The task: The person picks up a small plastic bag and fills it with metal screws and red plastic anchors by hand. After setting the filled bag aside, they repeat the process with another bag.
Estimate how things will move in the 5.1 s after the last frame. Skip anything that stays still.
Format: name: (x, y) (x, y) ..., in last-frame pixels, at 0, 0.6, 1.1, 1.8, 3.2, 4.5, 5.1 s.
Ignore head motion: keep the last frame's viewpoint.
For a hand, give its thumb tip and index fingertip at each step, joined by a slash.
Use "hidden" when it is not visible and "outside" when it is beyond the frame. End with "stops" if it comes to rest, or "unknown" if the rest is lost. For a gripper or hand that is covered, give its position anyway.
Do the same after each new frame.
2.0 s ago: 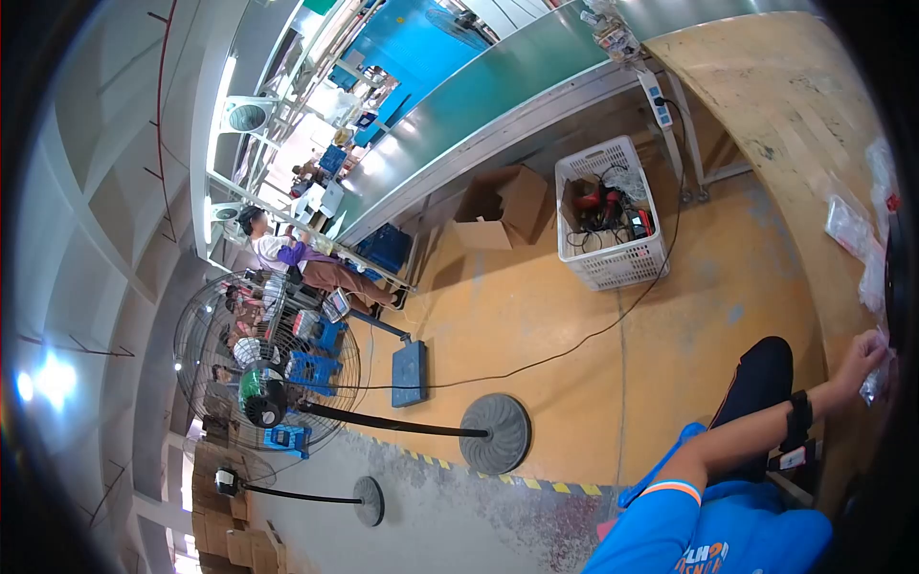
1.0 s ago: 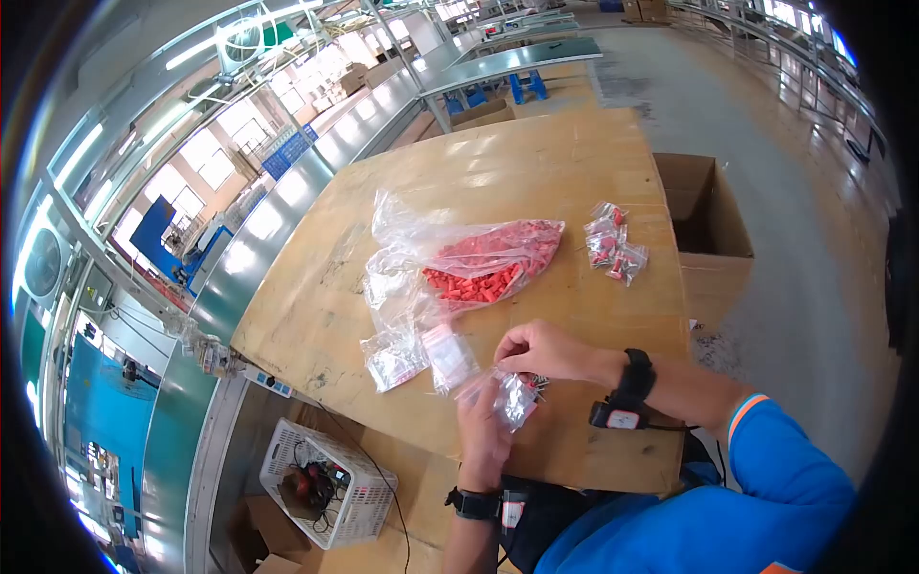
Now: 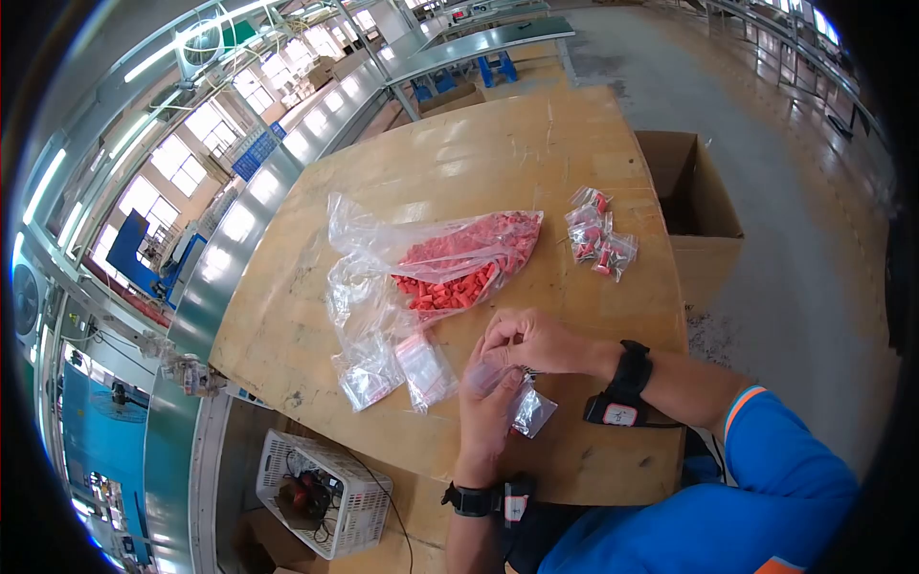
small clear zip bag: (488, 373) (494, 339) (486, 373) (506, 381) (492, 373) stops
bunch of empty clear zip bags: (530, 410) (506, 399) (504, 405) (498, 405) hidden hidden hidden
left hand: (517, 369)/(500, 338) (495, 374)/(488, 345) (476, 361)/(485, 358) (480, 361)/(483, 357) (497, 372)/(489, 375) (493, 363)/(493, 374) (474, 370)/(471, 369)
right hand: (489, 361)/(483, 349) (501, 320)/(498, 324) (490, 364)/(491, 356) (505, 359)/(504, 356) (501, 361)/(497, 360) (507, 371)/(515, 361) (511, 370)/(516, 363)

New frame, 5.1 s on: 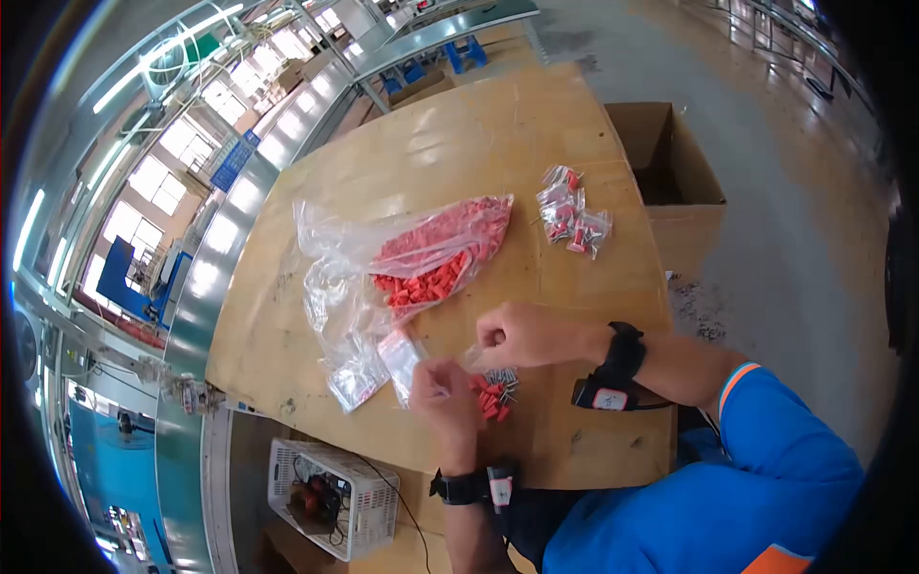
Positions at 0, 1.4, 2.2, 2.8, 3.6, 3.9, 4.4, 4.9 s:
small clear zip bag: (468, 364) (482, 376) (503, 392) (497, 385) (504, 381) (508, 393) (499, 381) (501, 384)
left hand: (452, 362)/(449, 362) (453, 384)/(454, 388) (487, 396)/(488, 399) (473, 393)/(476, 392) (485, 393)/(487, 395) stops
right hand: (487, 361)/(492, 352) (496, 313)/(491, 297) (509, 336)/(511, 332) (539, 353)/(524, 348) (496, 355)/(498, 358) (481, 391)/(477, 386) (542, 354)/(535, 350) (536, 350)/(537, 346)

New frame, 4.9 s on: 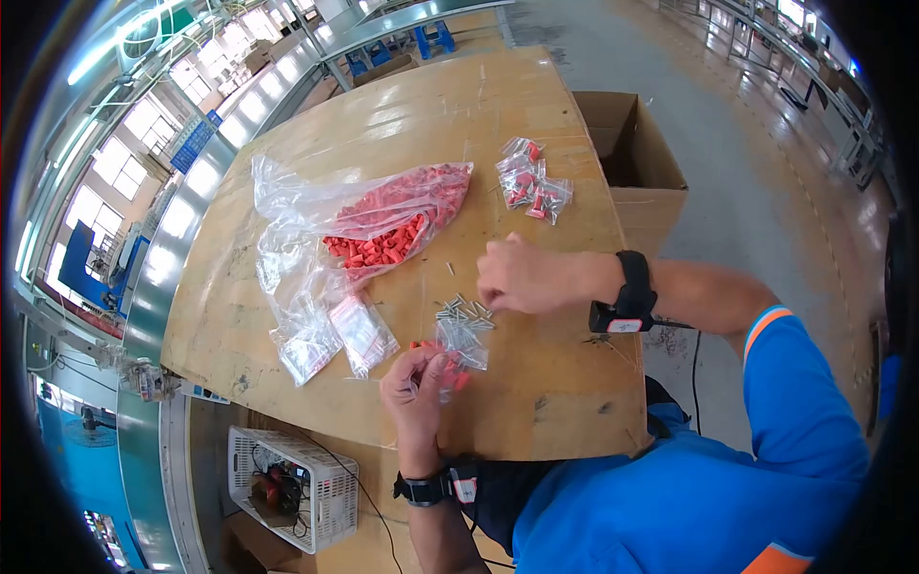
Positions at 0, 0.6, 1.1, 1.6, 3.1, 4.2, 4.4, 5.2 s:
small clear zip bag: (461, 344) (446, 340) (448, 341) (450, 343) (392, 397) (428, 387) (463, 377) (445, 362)
few red plastic anchors: hidden hidden hidden hidden (449, 388) (469, 326) (466, 334) (455, 366)
left hand: (442, 356)/(441, 355) (423, 356)/(421, 354) unknown

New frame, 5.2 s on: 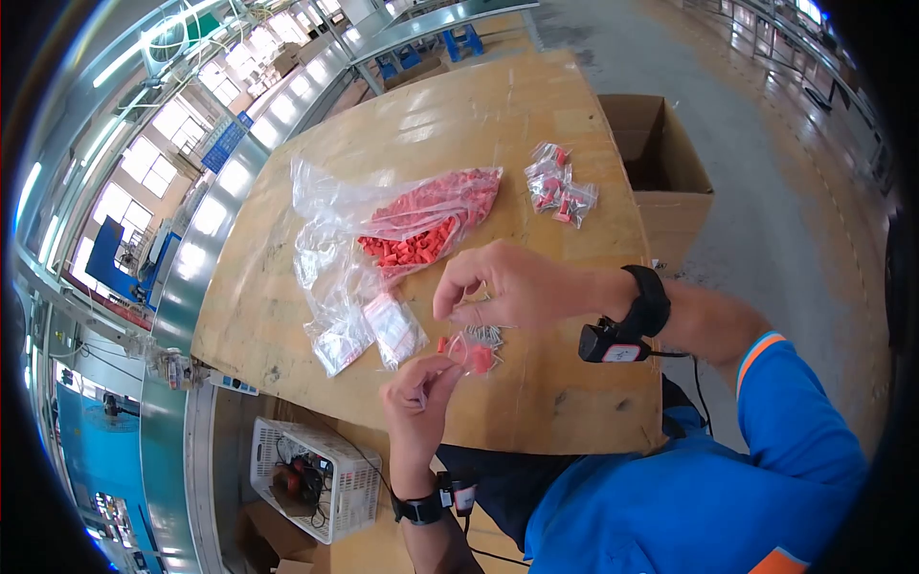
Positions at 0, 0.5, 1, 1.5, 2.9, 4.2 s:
small clear zip bag: (471, 354) (451, 323) (442, 321) (440, 319) (466, 300) (467, 309)
bunch of empty clear zip bags: hidden (436, 370) (430, 367) (429, 367) (456, 348) hidden
few red plastic anchors: (480, 359) (464, 328) (453, 322) (451, 317) (475, 305) (474, 314)
left hand: (456, 369)/(450, 366) (419, 326)/(421, 327) (407, 328)/(411, 331) (408, 330)/(409, 332) (441, 301)/(442, 301) (444, 306)/(447, 310)
right hand: (458, 323)/(447, 313) (464, 282)/(451, 297) (464, 310)/(456, 318) (468, 303)/(456, 310) (460, 278)/(453, 280) (459, 286)/(454, 288)

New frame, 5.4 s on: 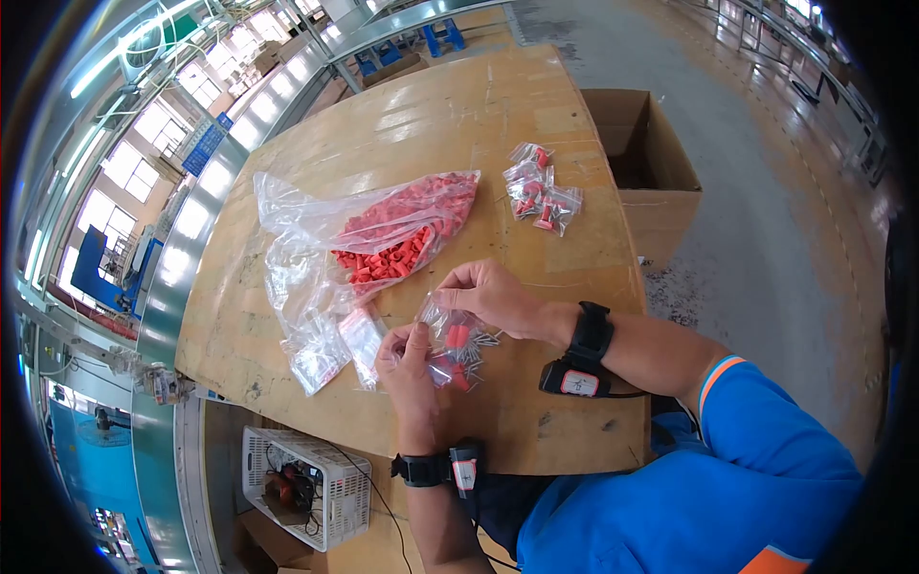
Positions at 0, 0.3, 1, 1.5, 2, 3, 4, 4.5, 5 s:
small clear zip bag: (448, 326) (449, 322) (456, 321) (478, 222) (502, 203) stops
small clear zip bag: hidden hidden hidden hidden hidden (426, 354) (423, 333) (435, 346) (426, 328)
few red plastic anchors: (457, 336) (459, 332) (467, 330) (486, 237) (495, 211) stops
left hand: (418, 323)/(422, 331) (417, 325)/(422, 330) (423, 325)/(427, 332) (399, 328)/(409, 330) (395, 329)/(403, 329) (389, 330)/(389, 314) (411, 329)/(418, 332) (406, 330)/(416, 343) (407, 330)/(421, 331)
right hand: (437, 296)/(437, 302) (439, 292)/(440, 298) (436, 297)/(435, 303) (480, 201)/(478, 199) outside (421, 342)/(429, 345) (430, 313)/(437, 316) (422, 326)/(416, 325) (428, 316)/(423, 308)

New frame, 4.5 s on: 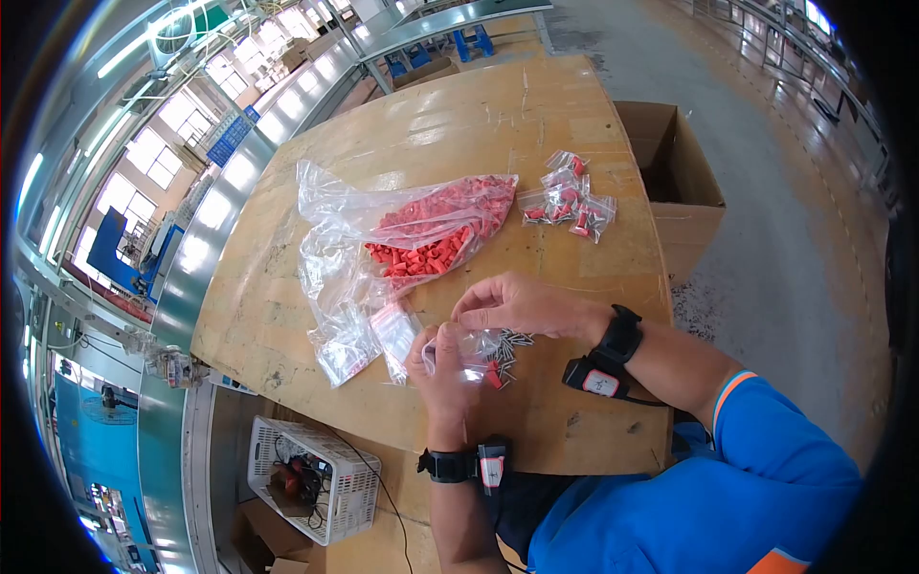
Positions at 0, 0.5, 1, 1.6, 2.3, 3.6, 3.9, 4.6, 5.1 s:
small clear zip bag: (474, 342) (466, 324) (473, 318) (462, 314) (469, 315) (429, 320) (423, 319) (411, 321) (422, 317)
bunch of empty clear zip bags: (471, 370) (474, 374) (480, 372) (475, 370) (469, 367) (443, 371) (440, 374) (434, 372) (442, 370)
left hand: (446, 325)/(454, 338) (447, 324)/(459, 327) (463, 322)/(466, 317) (458, 322)/(456, 320) (453, 330)/(446, 328) (402, 337)/(411, 345) (394, 340)/(404, 346) (384, 343)/(397, 346) (397, 334)/(409, 341)
right hand: (465, 321)/(456, 320) (470, 312)/(465, 303) (472, 305)/(468, 297) (470, 313)/(472, 299) (478, 314)/(485, 316) (498, 304)/(498, 302) (510, 275)/(515, 269) (548, 322)/(538, 302) (512, 340)/(494, 316)

